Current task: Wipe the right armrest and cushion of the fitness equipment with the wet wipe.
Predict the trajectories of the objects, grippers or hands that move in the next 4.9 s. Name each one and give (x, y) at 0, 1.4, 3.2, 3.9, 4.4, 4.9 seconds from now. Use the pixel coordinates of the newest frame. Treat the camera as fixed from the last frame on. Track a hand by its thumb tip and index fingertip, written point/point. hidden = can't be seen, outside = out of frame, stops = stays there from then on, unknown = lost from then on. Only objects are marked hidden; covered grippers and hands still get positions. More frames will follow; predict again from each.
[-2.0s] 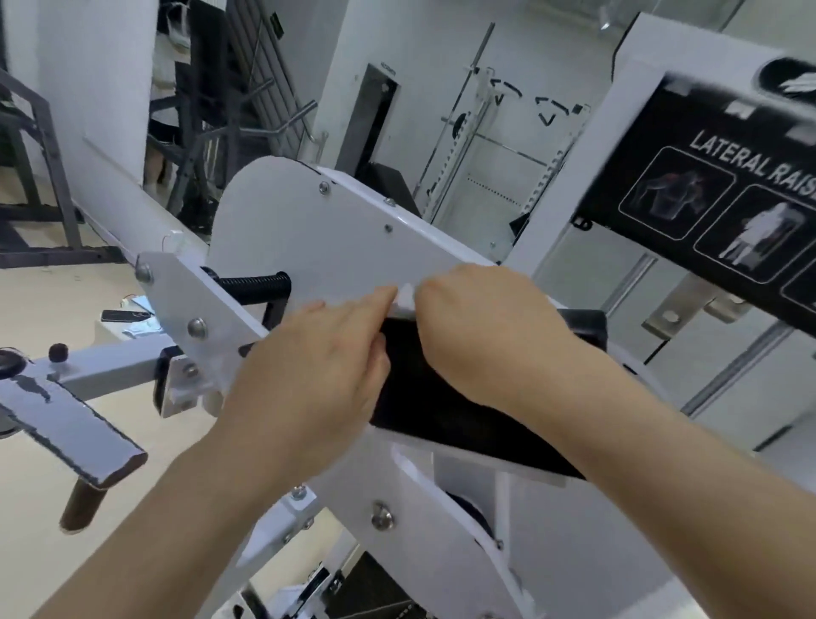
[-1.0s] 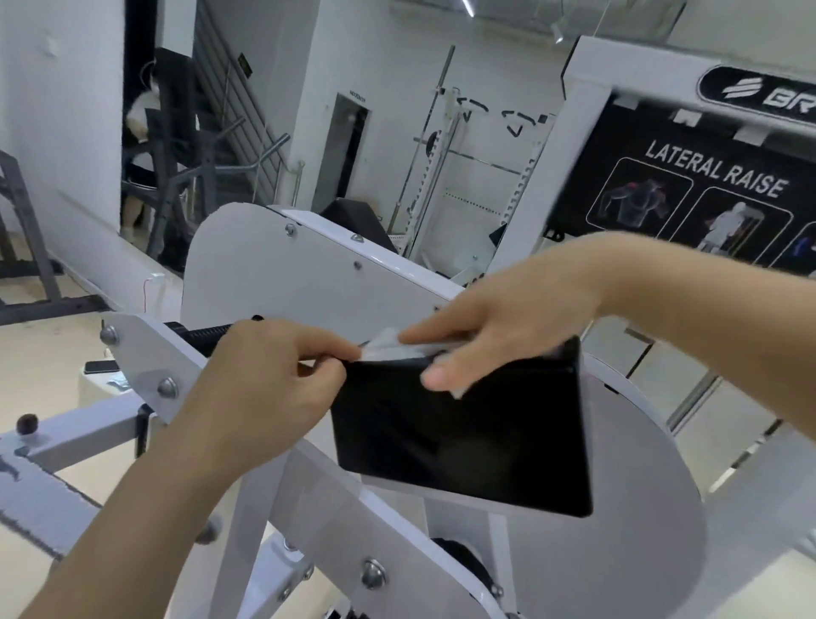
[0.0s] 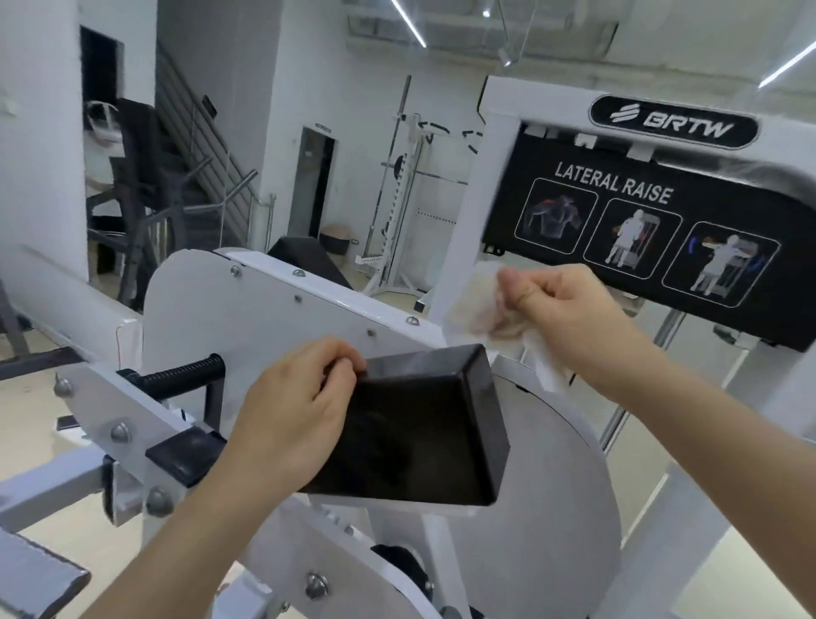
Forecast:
white wet wipe: (491, 313) hidden hidden (499, 616) (492, 595) (453, 582)
left hand: (344, 356)/(367, 373) (388, 332)/(408, 335) (566, 598)/(544, 580) outside outside/(506, 612) (520, 600)/(500, 604)
right hand: (500, 264)/(493, 319) (444, 335)/(437, 361) (555, 580)/(545, 588) (506, 613)/(489, 565) (479, 561)/(492, 592) (412, 552)/(409, 558)

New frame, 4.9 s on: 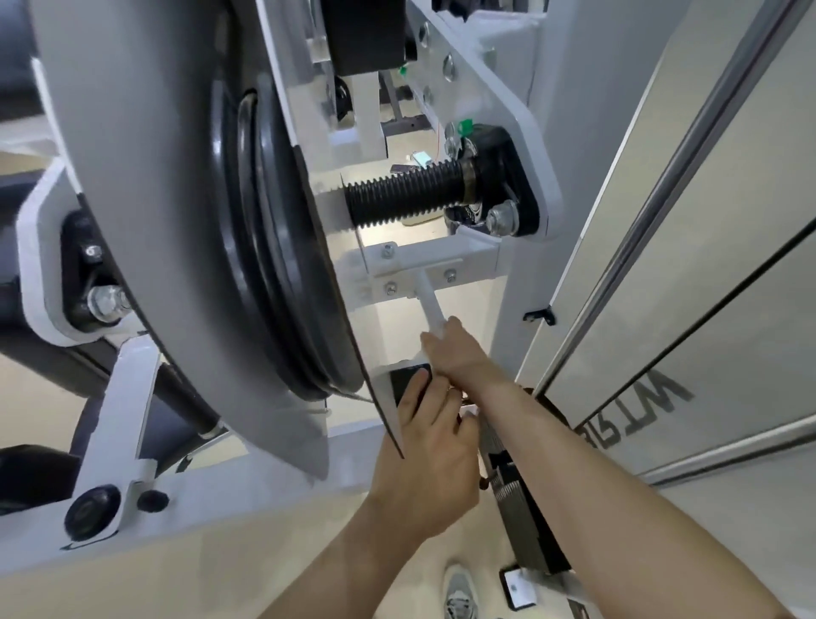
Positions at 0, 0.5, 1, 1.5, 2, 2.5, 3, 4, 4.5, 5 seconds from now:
white wet wipe: (439, 384) (434, 356) (434, 330) (433, 320) (425, 326) (422, 315) (419, 306) (407, 325) (419, 320) (520, 177)
left hand: (458, 448)/(454, 436) (478, 423)/(477, 436) (488, 421)/(477, 354) (476, 436)/(466, 468) (488, 410)/(480, 432) (475, 418)/(464, 422) (474, 435)/(465, 437) (444, 510)/(462, 501) (346, 371)/(336, 370) (533, 334)/(510, 354)
right hand: (424, 333)/(431, 340) (432, 322)/(435, 350) (441, 321)/(436, 323) (427, 355)/(412, 361) (437, 341)/(419, 331) (424, 331)/(417, 291) (420, 312)/(418, 318) (357, 374)/(324, 390) (397, 337)/(357, 386) (519, 195)/(514, 164)

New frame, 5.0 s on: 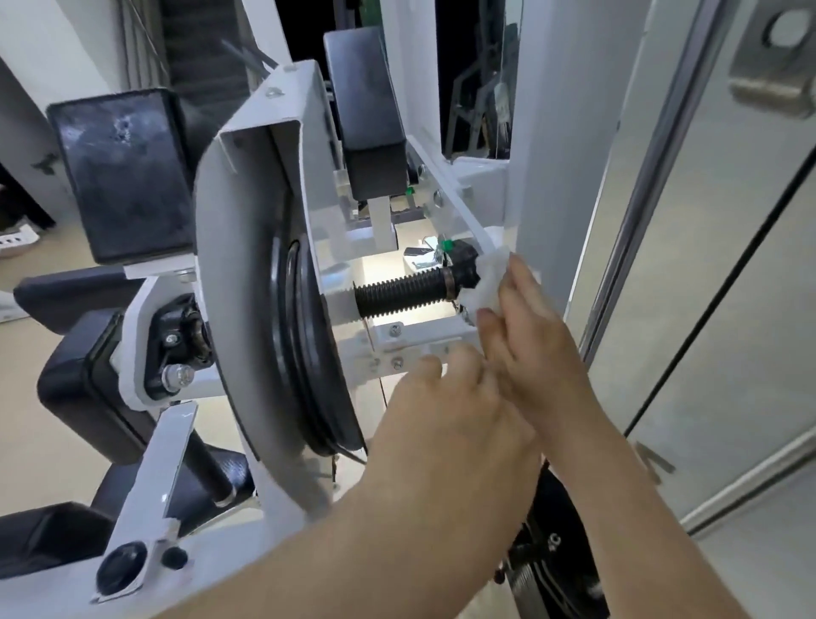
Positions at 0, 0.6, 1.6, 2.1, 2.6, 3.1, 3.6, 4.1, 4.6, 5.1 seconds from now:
white wet wipe: (485, 283) (443, 207) (412, 170) (442, 165) (473, 241) (480, 280) (480, 275) (471, 286) (449, 301) (481, 335)
left hand: (482, 403)/(474, 419) (492, 308)/(469, 228) (501, 286)/(477, 246) (506, 286)/(478, 249) (492, 342)/(508, 293) (482, 330)/(485, 319) (488, 373)/(472, 292) (508, 386)/(470, 312) (487, 397)/(467, 300) (518, 482)/(506, 375)
right hand: (483, 298)/(482, 273) (448, 224)/(433, 230) (414, 180)/(419, 164) (453, 168)/(448, 184) (484, 255)/(485, 280) (504, 254)/(489, 283) (485, 262)/(477, 277) (490, 271)/(490, 278) (458, 303)/(446, 282) (500, 364)/(481, 338)

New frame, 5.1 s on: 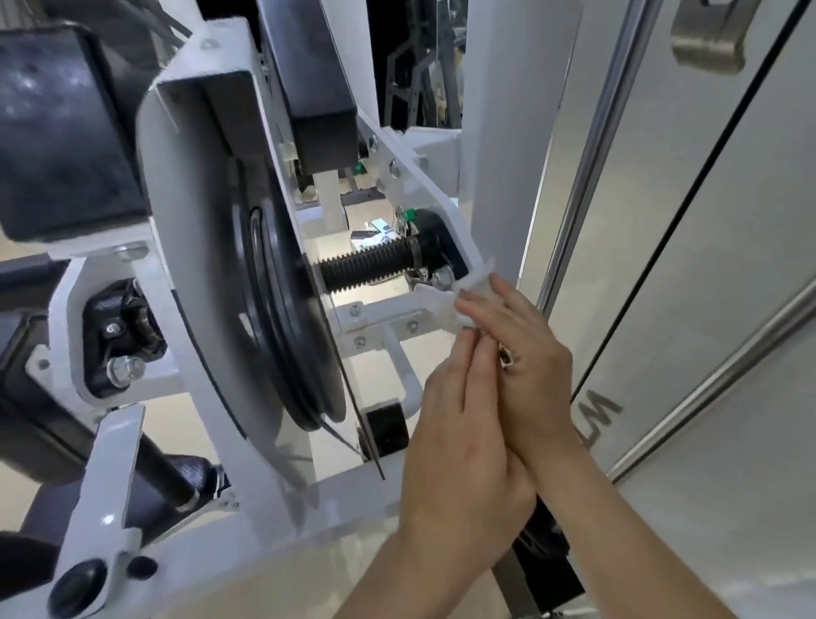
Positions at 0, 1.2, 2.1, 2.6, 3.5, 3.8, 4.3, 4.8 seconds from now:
white wet wipe: (453, 297) (324, 483) (409, 551) (403, 515) (396, 493) (373, 481) (409, 464) (455, 443)
left hand: (501, 431)/(480, 333) (263, 599)/(316, 513) (396, 565)/(403, 551) (359, 576)/(363, 590) (375, 486)/(383, 522) (353, 519)/(344, 511) (308, 548)/(342, 515) (290, 574)/(335, 518)
right hand: (473, 324)/(453, 301) (340, 572)/(334, 498) (430, 552)/(434, 533) (441, 451)/(439, 447) (450, 488)/(478, 472) (382, 453)/(382, 476) (413, 455)/(420, 459) (470, 442)/(460, 439)

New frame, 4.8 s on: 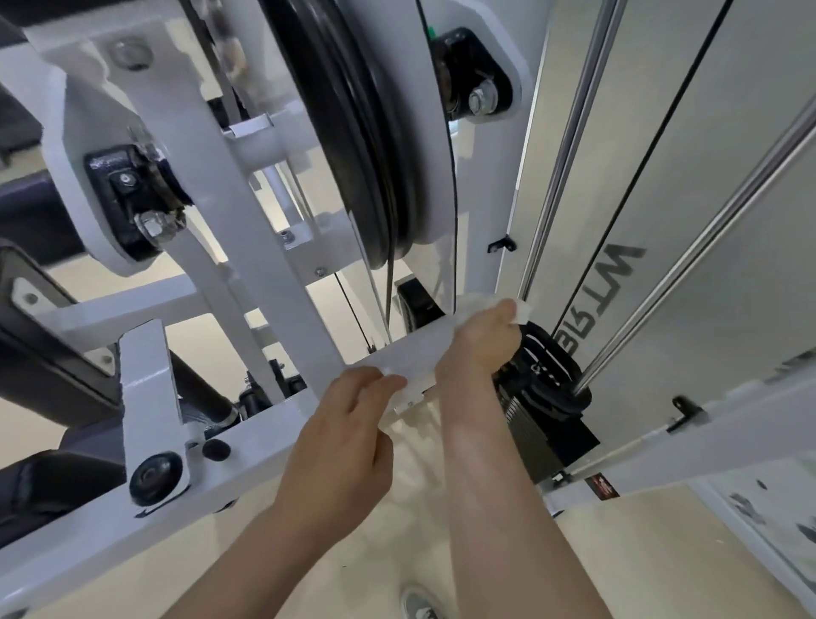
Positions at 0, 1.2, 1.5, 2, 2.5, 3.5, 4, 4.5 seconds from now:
white wet wipe: (491, 309) (412, 271) (440, 262) (417, 271) (445, 299) (456, 313) (357, 357) (245, 408)
left hand: (365, 433)/(398, 378) (468, 380)/(478, 326) (466, 377)/(478, 326) (446, 377)/(467, 332) (448, 386)/(462, 324) (464, 401)/(445, 343) (353, 488)/(371, 432) (129, 533)/(171, 457)
right hand: (508, 301)/(493, 307) (404, 267)/(422, 241) (442, 256)/(447, 266) (431, 301)/(411, 285) (462, 353)/(432, 339) (487, 367)/(460, 325) (389, 436)/(368, 412) (261, 475)/(268, 420)

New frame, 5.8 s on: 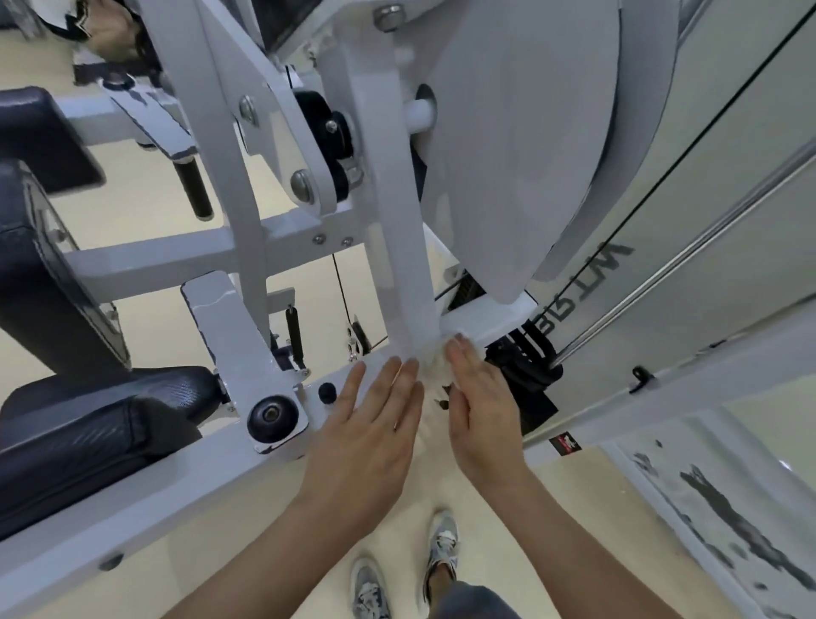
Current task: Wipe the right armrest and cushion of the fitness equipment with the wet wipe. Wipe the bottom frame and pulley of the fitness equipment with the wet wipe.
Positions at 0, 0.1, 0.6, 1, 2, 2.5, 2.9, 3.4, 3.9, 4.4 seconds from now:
white wet wipe: (440, 357) (444, 352) (492, 327) (527, 309) (603, 397) (657, 409) (662, 434) (756, 396) (759, 367) (712, 384)
left hand: (393, 422)/(404, 382) (407, 428)/(426, 389) (454, 380)/(469, 351) (495, 378)/(509, 333) (607, 351)/(595, 346) (651, 362)/(658, 370) (657, 354)/(679, 366) (732, 320)/(731, 319) (756, 337)/(764, 319) (707, 401)/(711, 372)
right hand: (452, 388)/(442, 350) (444, 401)/(437, 360) (470, 356)/(466, 320) (516, 329)/(485, 319) (591, 351)/(589, 359) (703, 433)/(725, 443) (714, 496)/(715, 485) (810, 450)/outside (773, 398)/(790, 385) (714, 389)/(713, 373)

